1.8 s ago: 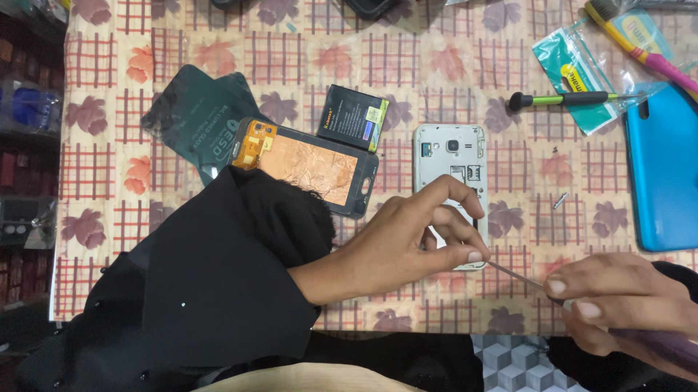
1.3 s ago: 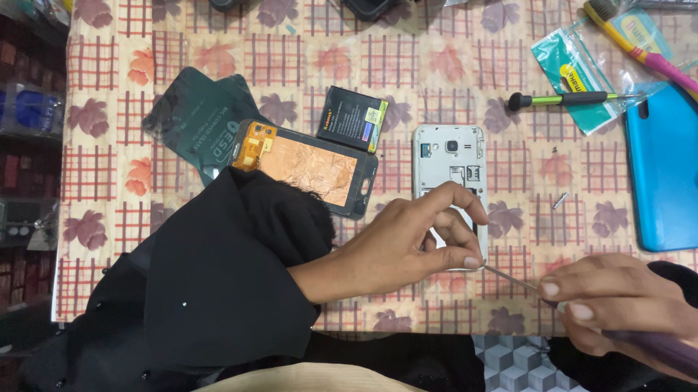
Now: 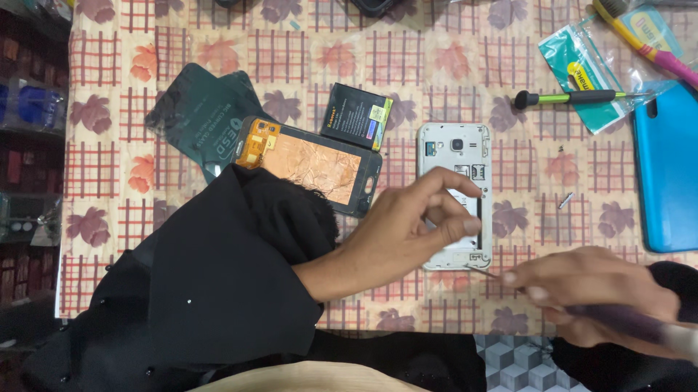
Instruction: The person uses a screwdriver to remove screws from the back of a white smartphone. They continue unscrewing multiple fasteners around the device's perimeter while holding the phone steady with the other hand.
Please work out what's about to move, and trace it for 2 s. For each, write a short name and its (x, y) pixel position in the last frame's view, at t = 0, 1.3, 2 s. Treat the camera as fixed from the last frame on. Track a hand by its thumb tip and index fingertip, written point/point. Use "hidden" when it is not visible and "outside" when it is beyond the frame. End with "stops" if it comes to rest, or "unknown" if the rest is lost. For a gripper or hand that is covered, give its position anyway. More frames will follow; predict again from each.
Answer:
purple and white screwdriver: (605, 314) (528, 298) (526, 314)
left hand: (476, 229)/(477, 197) (476, 219)/(474, 189) (470, 210)/(473, 187)
right hand: (570, 322)/(549, 287) (578, 315)/(498, 277) (575, 333)/(494, 273)

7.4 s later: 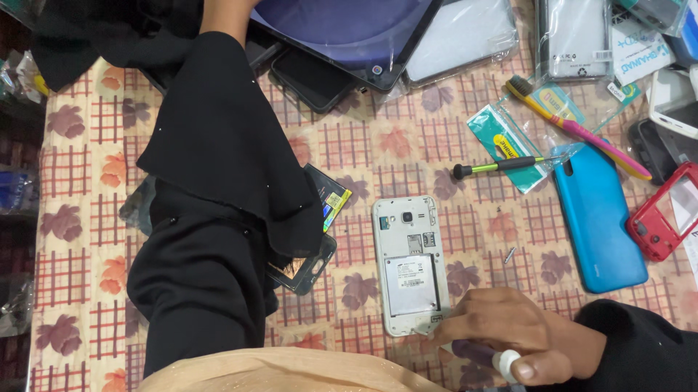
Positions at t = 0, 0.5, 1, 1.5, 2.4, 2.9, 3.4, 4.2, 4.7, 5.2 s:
purple and white screwdriver: (471, 351) (464, 344) (458, 309) (471, 334) (474, 353) (622, 206) (589, 281) (517, 307) (478, 355) (470, 338)
right hand: (514, 355)/(454, 343) (501, 365)/(450, 336) (454, 334)/(467, 313) (450, 360)/(443, 320) (514, 340)/(486, 323) (595, 213)/(617, 209) (523, 269)/(562, 255) (476, 329)/(472, 301) (528, 371)/(461, 340) (511, 350)/(452, 327)

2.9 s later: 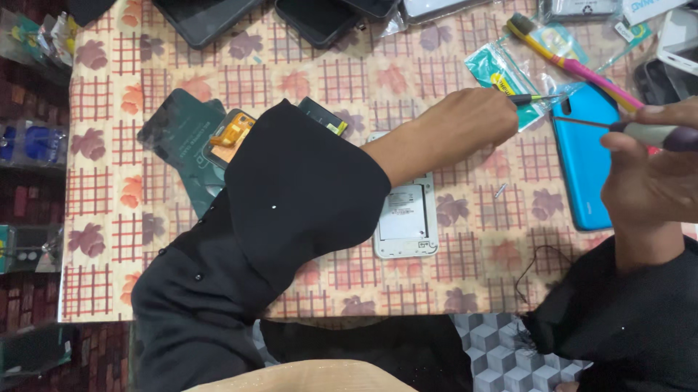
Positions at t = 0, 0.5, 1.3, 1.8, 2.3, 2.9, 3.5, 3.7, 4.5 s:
purple and white screwdriver: (643, 133) (595, 197) (519, 236) (475, 271) (470, 259) (451, 253) (427, 254) (422, 243) (454, 243)
white smartphone with open back: (402, 196) (402, 196) (412, 189) (412, 183) stops
left hand: (490, 134)/(483, 134) (434, 170)/(445, 159) (377, 245)/(389, 239) (383, 247)/(388, 239) (382, 247)/(387, 238) (383, 244)/(393, 236) (381, 245)/(390, 238) (382, 242)/(391, 235) (384, 241)/(393, 232)
right hand: (613, 142)/(637, 137) (528, 191)/(570, 171) (477, 256)/(475, 231) (523, 281)/(461, 261) (508, 265)/(453, 252) (469, 260)/(425, 243) (429, 268)/(411, 246) (423, 272)/(408, 235) (442, 260)/(444, 227)

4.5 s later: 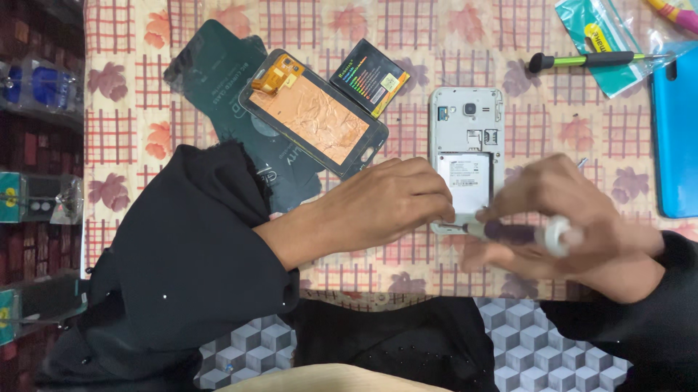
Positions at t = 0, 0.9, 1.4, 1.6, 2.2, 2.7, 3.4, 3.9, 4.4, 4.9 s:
purple and white screwdriver: (506, 231) (506, 226) (505, 239) (509, 240) (505, 253) (540, 225) (693, 93) outside (649, 196) (635, 193)
left hand: (431, 225)/(443, 215) (429, 226)/(441, 212) (431, 226)/(442, 212) (432, 227)/(442, 211) (431, 229)/(442, 215) (431, 231)/(445, 214) (525, 160)/(532, 137) (538, 112)/(543, 109) (485, 162)/(495, 150) (491, 184)/(513, 132)
right hand: (485, 247)/(502, 214) (474, 267)/(509, 219) (476, 252)/(503, 224) (482, 260)/(491, 232) (495, 274)/(470, 229) (523, 242)/(520, 213) (654, 117)/(676, 97) (682, 117)/outside (583, 184)/(650, 172) (578, 212)/(620, 170)

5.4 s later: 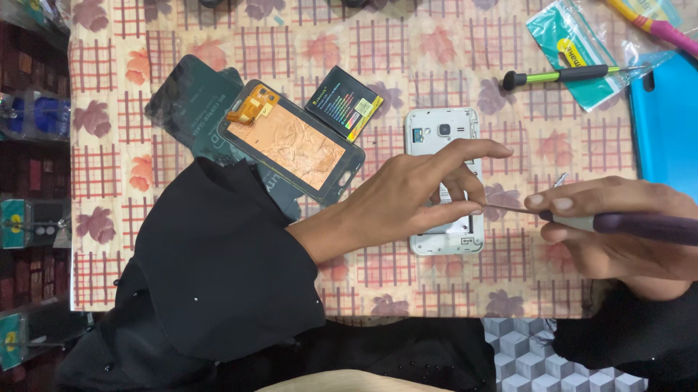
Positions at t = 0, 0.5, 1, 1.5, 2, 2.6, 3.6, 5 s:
purple and white screwdriver: (611, 223) (600, 225) (600, 231) (609, 170) (581, 164) (561, 173) (541, 154) (520, 175)
white smartphone with open back: (445, 181) (445, 181) (445, 181) (447, 181) (459, 216) stops
left hand: (479, 214)/(504, 152) (478, 215)/(503, 154) (475, 219)/(504, 155) (439, 156)/(448, 108) (453, 178)/(460, 129) (452, 180)/(460, 128) (411, 138)/(417, 114) (420, 174)/(428, 158)
right hand: (553, 242)/(571, 204) (549, 243)/(555, 208) (565, 254)/(558, 219) (558, 188)/(657, 163) (538, 165)/(665, 139) (513, 175)/(618, 163) (504, 174)/(601, 115) (489, 186)/(556, 149)

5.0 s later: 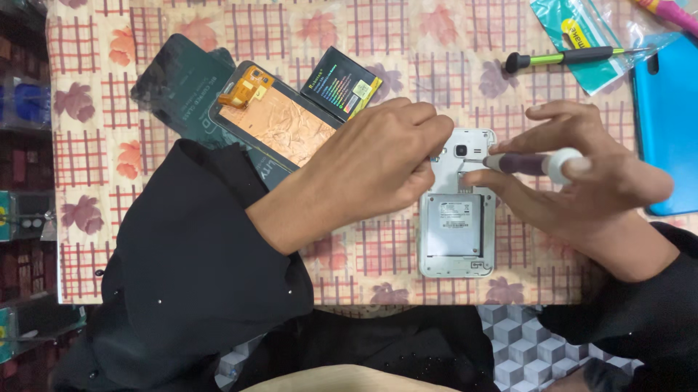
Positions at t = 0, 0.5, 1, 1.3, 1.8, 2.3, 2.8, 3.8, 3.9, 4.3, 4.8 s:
purple and white screwdriver: (520, 163) (536, 131) (547, 149) (524, 161) (559, 150) (596, 172) (597, 187) (591, 110) (588, 110) (571, 126) (561, 112)
left hand: (417, 162)/(425, 146) (436, 157)/(441, 137) (443, 147)/(449, 124) (442, 147)/(449, 124) (453, 165)/(463, 136) (465, 174)/(478, 124) (464, 176)/(481, 121) (447, 141)/(451, 84) (448, 141)/(450, 84) (451, 145)/(452, 85) (453, 152)/(451, 86)
right hand: (488, 175)/(560, 135) (506, 161)/(593, 116) (507, 163)/(608, 101) (493, 170)/(567, 110) (516, 160)/(601, 131) (538, 181)/(565, 164) (537, 194)/(558, 189) (548, 127)/(575, 102) (547, 125)/(576, 98) (530, 137)/(623, 83) (534, 130)/(626, 86)

